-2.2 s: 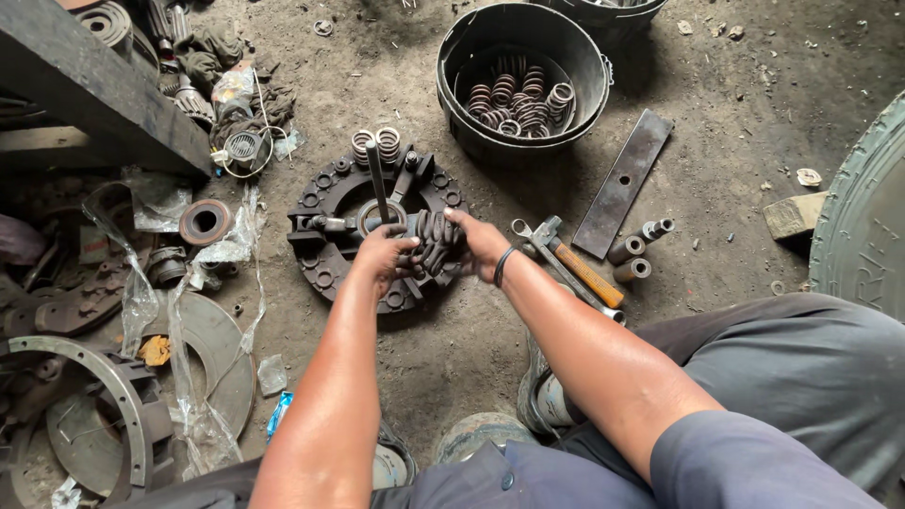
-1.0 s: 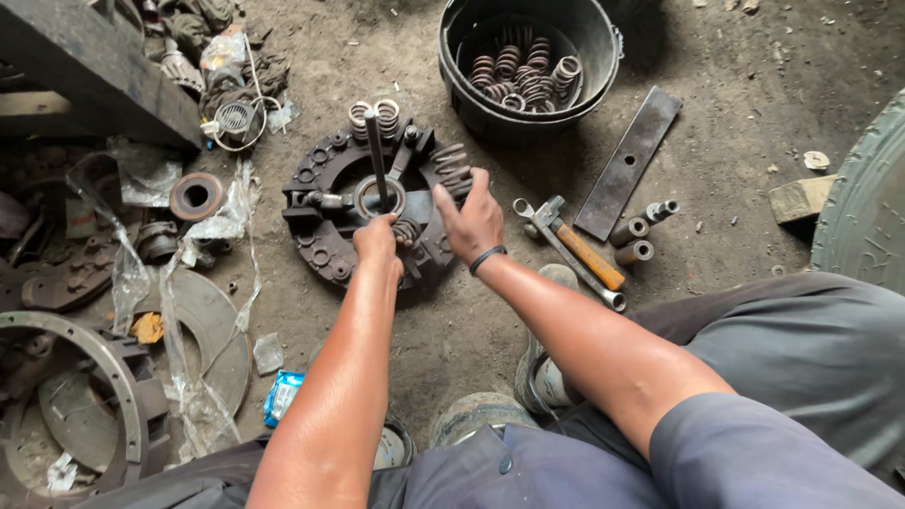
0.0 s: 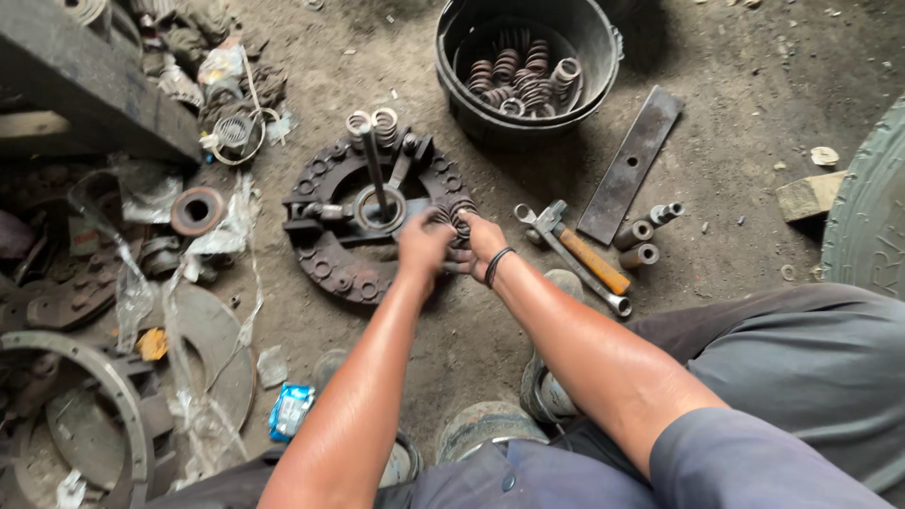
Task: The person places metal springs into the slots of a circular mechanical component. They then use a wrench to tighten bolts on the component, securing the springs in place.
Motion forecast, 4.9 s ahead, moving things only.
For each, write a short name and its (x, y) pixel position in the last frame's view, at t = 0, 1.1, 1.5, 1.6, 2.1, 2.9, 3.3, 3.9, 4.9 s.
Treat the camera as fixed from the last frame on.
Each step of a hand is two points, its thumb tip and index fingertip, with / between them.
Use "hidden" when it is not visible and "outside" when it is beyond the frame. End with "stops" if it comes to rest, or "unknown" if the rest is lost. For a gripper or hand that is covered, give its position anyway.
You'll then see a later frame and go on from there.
metal coil spring: (462, 221) (431, 185) hidden hidden hidden hidden hidden hidden hidden
metal coil spring: (359, 129) (359, 129) (353, 129) (356, 131) (359, 102) (410, 269) (412, 273) (355, 270) (407, 276)
metal coil spring: (385, 127) (385, 127) (379, 121) (382, 124) (374, 93) (433, 248) (423, 266) (484, 226) (445, 260)
left hand: (450, 228)/(442, 210) (433, 263)/(432, 256) (455, 258)/(447, 254) (453, 253)/(445, 250) (444, 248)/(441, 247) (378, 267)/(373, 256) (427, 287)/(413, 259) (363, 252)/(355, 266) (394, 256)/(403, 269)
right hand: (462, 213)/(455, 224) (417, 168)/(424, 168) (374, 156)/(362, 121) (374, 156)/(360, 125) (370, 104)/(376, 95) (423, 273)/(415, 254) (426, 280)/(427, 267) (489, 215)/(491, 215) (458, 244)/(456, 240)

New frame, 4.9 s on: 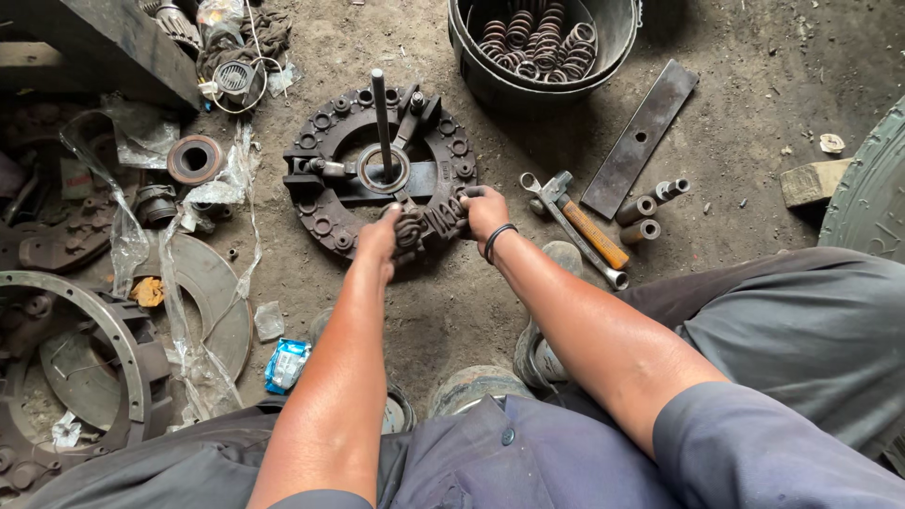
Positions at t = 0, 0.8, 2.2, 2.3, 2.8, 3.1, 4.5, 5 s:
metal coil spring: (409, 229) (396, 223) (400, 223) (404, 218) (419, 210) (416, 225) hidden hidden
metal coil spring: (447, 215) (485, 157) (427, 211) (437, 212) (445, 189) (454, 178) hidden hidden
left hand: (397, 207)/(405, 221) (393, 202)/(391, 202) (377, 184)/(391, 198) (379, 180)/(400, 193) (389, 182)/(414, 195) (400, 186)/(417, 203) (406, 249)/(406, 240) (410, 249)/(411, 243)
right hand: (461, 199)/(459, 194) (478, 160)/(490, 136) (421, 187)/(423, 195) (435, 181)/(438, 187) (416, 228)/(431, 192) (451, 182)/(463, 176) (455, 252)/(464, 233) (453, 255)/(464, 238)

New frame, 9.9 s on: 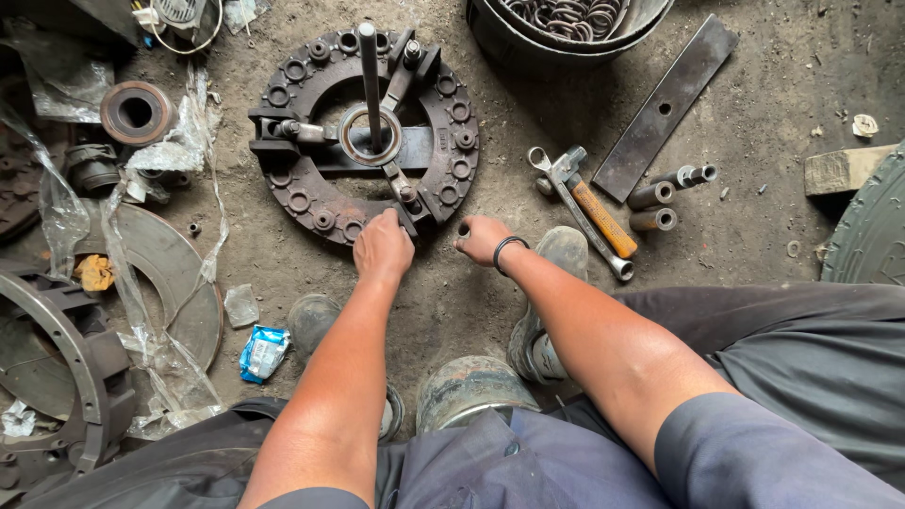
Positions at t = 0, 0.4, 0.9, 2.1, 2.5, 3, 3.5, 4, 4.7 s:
small metal sleeve: (464, 230) (463, 229) (465, 231) (469, 209) (465, 202) (514, 107) hidden hidden hidden
black bucket of springs: (568, 23) (568, 23) (568, 23) (568, 23) (568, 23) (568, 23) (568, 23) outside outside
round clutch pressure plate: (368, 139) (368, 139) (368, 139) (368, 139) (368, 139) (365, 133) (347, 146) (357, 145) (363, 144)
left hand: (398, 228)/(393, 225) (396, 221)/(397, 231) (399, 223)/(403, 230) (411, 209)/(400, 206) (422, 179)/(410, 179) (461, 177)/(456, 147) (460, 195)/(450, 151) (461, 189)/(451, 151) (462, 182)/(448, 143)
right hand: (454, 244)/(465, 231) (453, 244)/(464, 231) (455, 245)/(465, 232) (461, 223)/(469, 210) (457, 218)/(464, 204) (515, 107)/(516, 103) outside outside (622, 79)/(625, 97)

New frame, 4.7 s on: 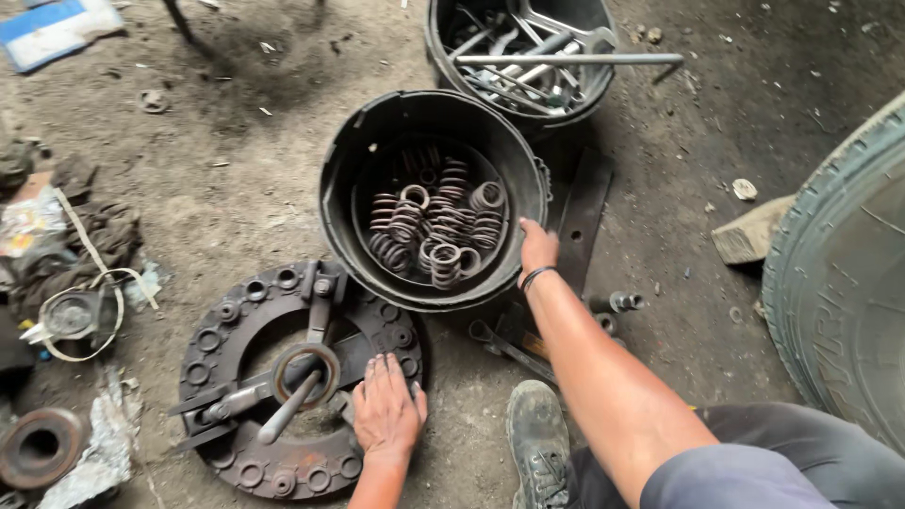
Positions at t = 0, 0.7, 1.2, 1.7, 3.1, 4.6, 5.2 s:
black bucket of springs: (433, 201) (228, 103) stops
black bucket of wrenches: (520, 54) (528, 53) (501, 116) (486, 187) stops
long L-shaped socket wrench: (568, 59) (568, 59) (568, 59) (568, 59) (528, 258) (525, 153) (555, 174)
round clutch pressure plate: (303, 379) (274, 392) (274, 385) (279, 398) (297, 402) stops
left hand: (413, 386)/(386, 355) (400, 374)/(370, 349) (398, 370)/(371, 344) (399, 379)/(373, 355) (404, 383)/(377, 357) (405, 388)/(381, 362) (409, 382)/(385, 357)
right hand: (523, 218)/(533, 225) (451, 119)/(479, 93) (466, 224)/(484, 195) (489, 191)/(482, 203) (457, 254)/(475, 225) (547, 174)/(524, 154) (489, 229)/(499, 167)

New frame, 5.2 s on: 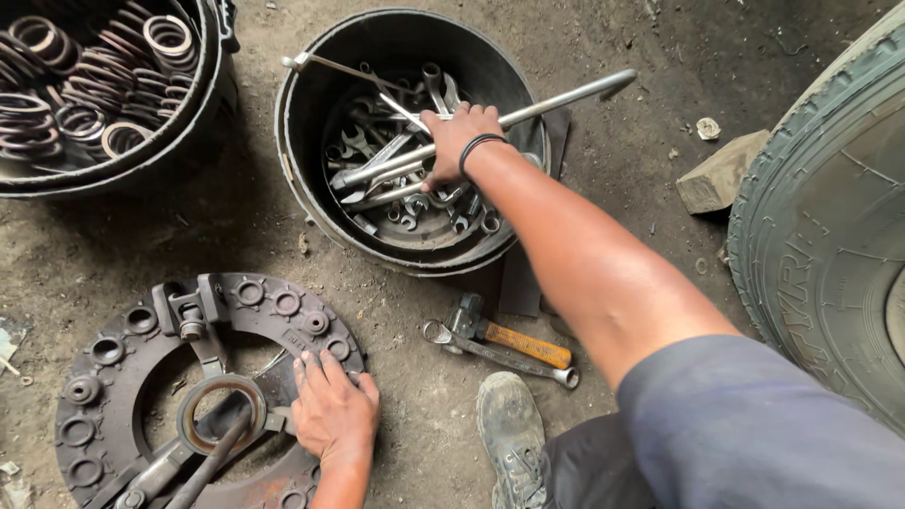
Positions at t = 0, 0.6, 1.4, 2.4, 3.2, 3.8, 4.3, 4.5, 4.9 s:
long L-shaped socket wrench: (495, 124) (510, 140) (523, 201) stops
dark-handled screwdriver: hidden hidden hidden (386, 289) (404, 464) (381, 506) (393, 498) (397, 496) outside
left hand: (354, 373)/(323, 351) (358, 369)/(325, 346) (366, 374)/(328, 351) (299, 472)/(296, 463) (357, 472)/(345, 452) (366, 453)/(333, 421) (351, 451)/(327, 416) (348, 447)/(328, 417) (344, 444)/(335, 431)
right hand: (426, 194)/(431, 118) (458, 196)/(442, 128) (438, 151)/(437, 138) (361, 228)/(359, 241) (418, 476)/(406, 450) (411, 501)/(384, 482) (436, 504)/(417, 487) (439, 500)/(421, 481) outside/(408, 496)

